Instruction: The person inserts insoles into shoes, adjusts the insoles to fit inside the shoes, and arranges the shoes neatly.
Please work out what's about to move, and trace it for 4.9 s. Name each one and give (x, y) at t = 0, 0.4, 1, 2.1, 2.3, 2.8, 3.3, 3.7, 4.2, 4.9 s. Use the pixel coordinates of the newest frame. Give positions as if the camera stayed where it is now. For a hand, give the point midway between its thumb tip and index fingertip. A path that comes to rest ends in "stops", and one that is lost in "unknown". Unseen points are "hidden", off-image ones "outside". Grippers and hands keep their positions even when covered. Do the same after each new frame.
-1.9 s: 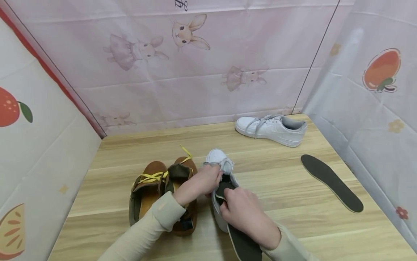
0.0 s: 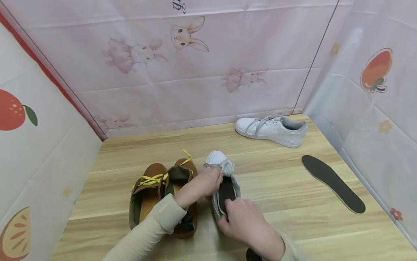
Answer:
dark insole: (227, 194) (227, 186) (226, 181) (226, 184) (226, 185) (223, 201) stops
right hand: (225, 216) (221, 203) (218, 197) (221, 204) (222, 206) (225, 200) (233, 191) (233, 192) (227, 189) (224, 190)

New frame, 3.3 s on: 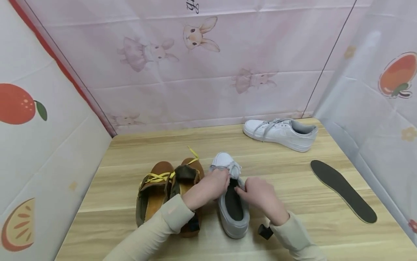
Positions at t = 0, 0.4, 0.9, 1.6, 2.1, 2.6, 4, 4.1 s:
left hand: (225, 180) (228, 183) (220, 181) (219, 182) (220, 183) (230, 161) (267, 134) (269, 134)
right hand: (239, 193) (239, 193) (233, 191) (231, 191) (242, 180) (271, 155) (299, 139) (296, 143)

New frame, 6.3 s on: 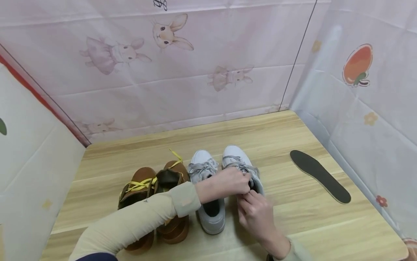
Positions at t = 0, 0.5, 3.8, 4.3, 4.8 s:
dark insole: (321, 175) (321, 175) (317, 182) (315, 183) (312, 184)
white sneaker: (244, 178) (245, 188) hidden hidden (246, 186)
left hand: (238, 185) (245, 177) unknown
right hand: (237, 199) (249, 188) (306, 171) (307, 174) (301, 171)

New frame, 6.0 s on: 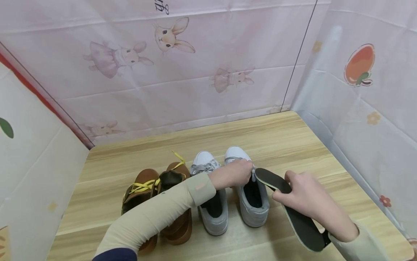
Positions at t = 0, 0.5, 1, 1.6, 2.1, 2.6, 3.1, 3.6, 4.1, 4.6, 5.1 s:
dark insole: (295, 212) (292, 221) (278, 225) (272, 223) (271, 224) (268, 222) (266, 216) (260, 202) (260, 196) (255, 192) (248, 191)
right hand: (280, 191) (278, 203) (268, 207) (261, 199) (258, 195) (255, 192) (250, 189) (260, 210) (263, 213) (259, 209) (249, 195)

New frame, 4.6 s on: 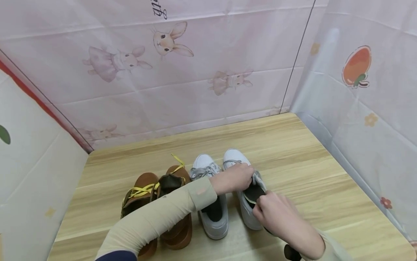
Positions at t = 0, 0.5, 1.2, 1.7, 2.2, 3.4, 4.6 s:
right hand: (258, 212) (248, 198) (249, 204) (254, 213) (250, 208) (255, 202) (254, 199)

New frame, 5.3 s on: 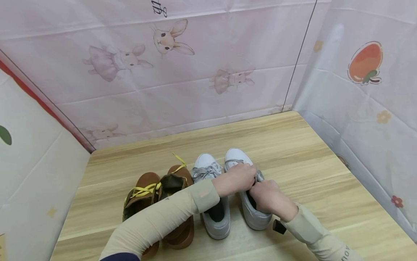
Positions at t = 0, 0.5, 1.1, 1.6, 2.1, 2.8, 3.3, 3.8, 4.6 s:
dark insole: (251, 199) (251, 200) (252, 199) (253, 199) (252, 199) (252, 201) (252, 201) (255, 207) hidden
white sneaker: (248, 190) (248, 190) (248, 190) (248, 190) (249, 191) (248, 190) (248, 191) (247, 189) (236, 188)
left hand: (249, 176) (249, 176) (249, 176) (249, 176) (249, 176) (249, 176) (242, 183) (153, 206) (158, 206)
right hand: (256, 200) (258, 201) (255, 202) (259, 202) (257, 203) (253, 199) (251, 200) (240, 195) (228, 199)

